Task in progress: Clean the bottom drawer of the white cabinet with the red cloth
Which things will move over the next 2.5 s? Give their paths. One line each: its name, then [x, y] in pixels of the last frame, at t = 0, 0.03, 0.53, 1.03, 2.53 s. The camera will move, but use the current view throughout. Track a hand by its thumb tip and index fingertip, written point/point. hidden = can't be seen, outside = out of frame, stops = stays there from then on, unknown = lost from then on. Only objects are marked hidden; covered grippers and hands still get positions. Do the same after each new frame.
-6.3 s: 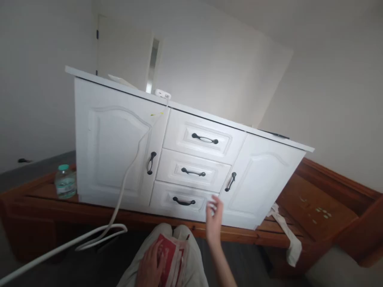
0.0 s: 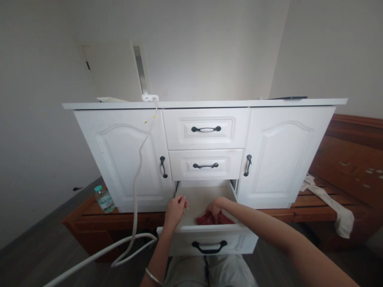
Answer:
red and white patterned cloth: [212, 218] [210, 219] [230, 191] hidden [234, 251]
right hand: [207, 220]/[209, 214] [209, 223]/[209, 217] [244, 194]/[242, 187] unknown

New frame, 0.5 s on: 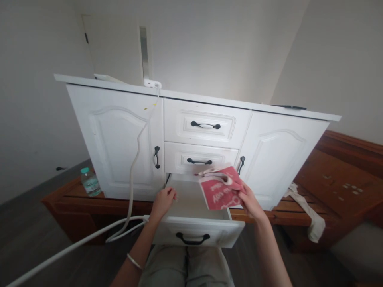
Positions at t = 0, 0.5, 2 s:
red and white patterned cloth: [220, 188] hidden [215, 244]

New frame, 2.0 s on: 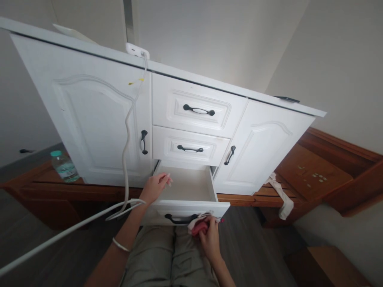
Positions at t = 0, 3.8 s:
red and white patterned cloth: [201, 226] [161, 231]
white drawer with black handle: [183, 210] [186, 176]
left hand: [170, 175]/[171, 182] [196, 198]/[199, 196]
right hand: [204, 231]/[204, 224] [169, 221]/[170, 220]

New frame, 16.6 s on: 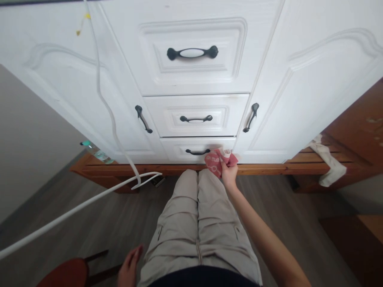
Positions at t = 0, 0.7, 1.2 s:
red and white patterned cloth: [218, 161] [215, 185] [205, 199]
right hand: [222, 158]/[223, 158] [221, 182]/[220, 179] [212, 195]/[211, 192]

